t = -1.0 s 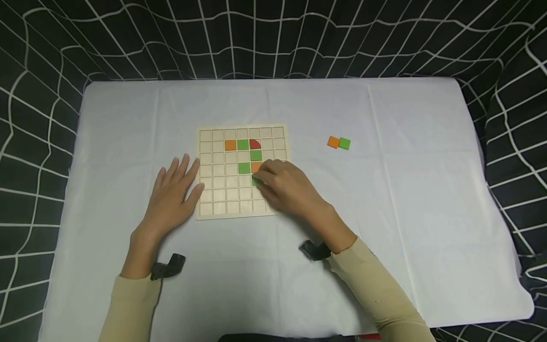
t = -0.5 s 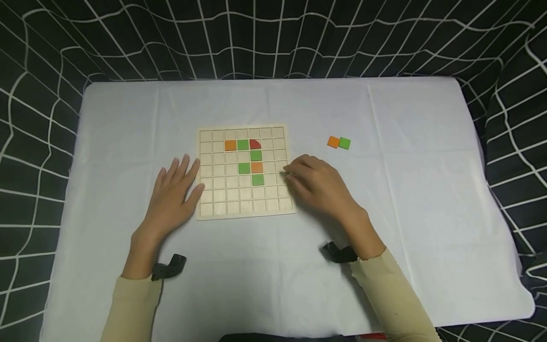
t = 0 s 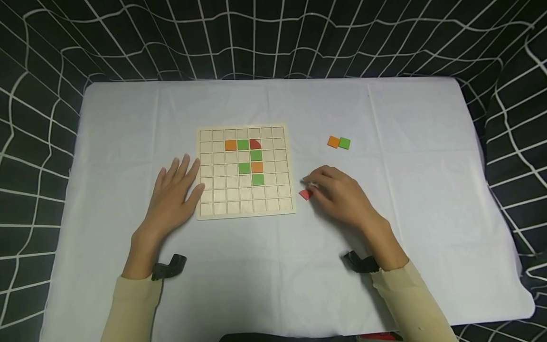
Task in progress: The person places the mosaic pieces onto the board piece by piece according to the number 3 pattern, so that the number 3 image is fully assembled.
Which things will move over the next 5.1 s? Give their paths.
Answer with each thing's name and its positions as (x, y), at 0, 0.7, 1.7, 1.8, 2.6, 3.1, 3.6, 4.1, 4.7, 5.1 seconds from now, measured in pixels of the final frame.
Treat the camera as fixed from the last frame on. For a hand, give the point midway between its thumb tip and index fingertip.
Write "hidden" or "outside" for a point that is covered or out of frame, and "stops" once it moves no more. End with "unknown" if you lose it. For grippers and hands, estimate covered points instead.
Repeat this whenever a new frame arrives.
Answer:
red quarter-circle mosaic tile: (305, 195) (310, 195) (308, 201) (308, 199) (306, 199) (299, 198) hidden hidden (308, 189) (276, 189)
right hand: (316, 185) (315, 196) (315, 198) (315, 199) (314, 196) (314, 196) (313, 197) (317, 196) (314, 193) (287, 190)

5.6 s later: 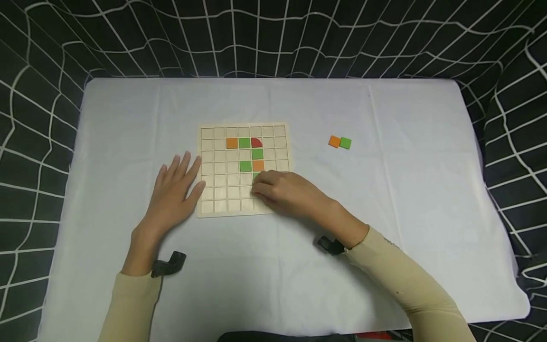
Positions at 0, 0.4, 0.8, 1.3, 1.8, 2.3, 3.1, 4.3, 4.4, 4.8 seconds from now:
right hand: (270, 193) (272, 193) (275, 193) (276, 192) (276, 191) (287, 186) (310, 162) (334, 148) (336, 148) (343, 146)

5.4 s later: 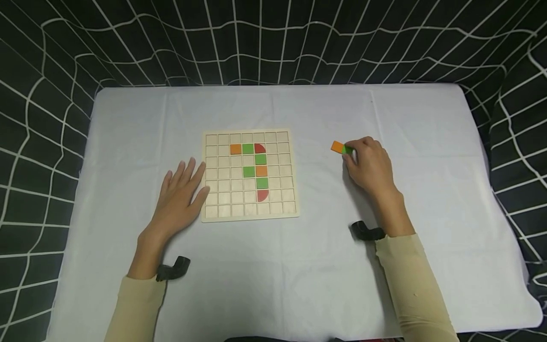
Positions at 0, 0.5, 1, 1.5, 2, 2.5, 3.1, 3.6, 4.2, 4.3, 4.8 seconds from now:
green square mosaic tile: (347, 150) (345, 152) (346, 154) (333, 164) (315, 164) (289, 175) (262, 192) (251, 196) stops
right hand: (351, 153) (352, 157) (353, 158) (341, 166) (325, 166) (301, 176) (275, 192) (267, 195) stops

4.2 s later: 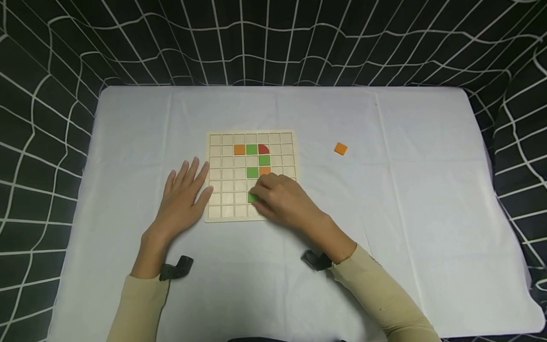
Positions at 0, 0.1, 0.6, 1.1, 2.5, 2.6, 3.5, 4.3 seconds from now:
right hand: (268, 196) (268, 196) (268, 194) (275, 188) (329, 154) (332, 154) (344, 155) (349, 156)

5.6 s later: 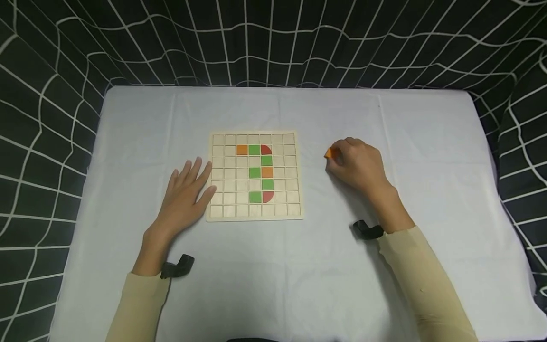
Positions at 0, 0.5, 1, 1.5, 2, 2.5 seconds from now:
orange square mosaic tile: (330, 153) (291, 167) (259, 185) (242, 198) stops
right hand: (339, 156) (302, 170) (274, 183) (258, 193) stops

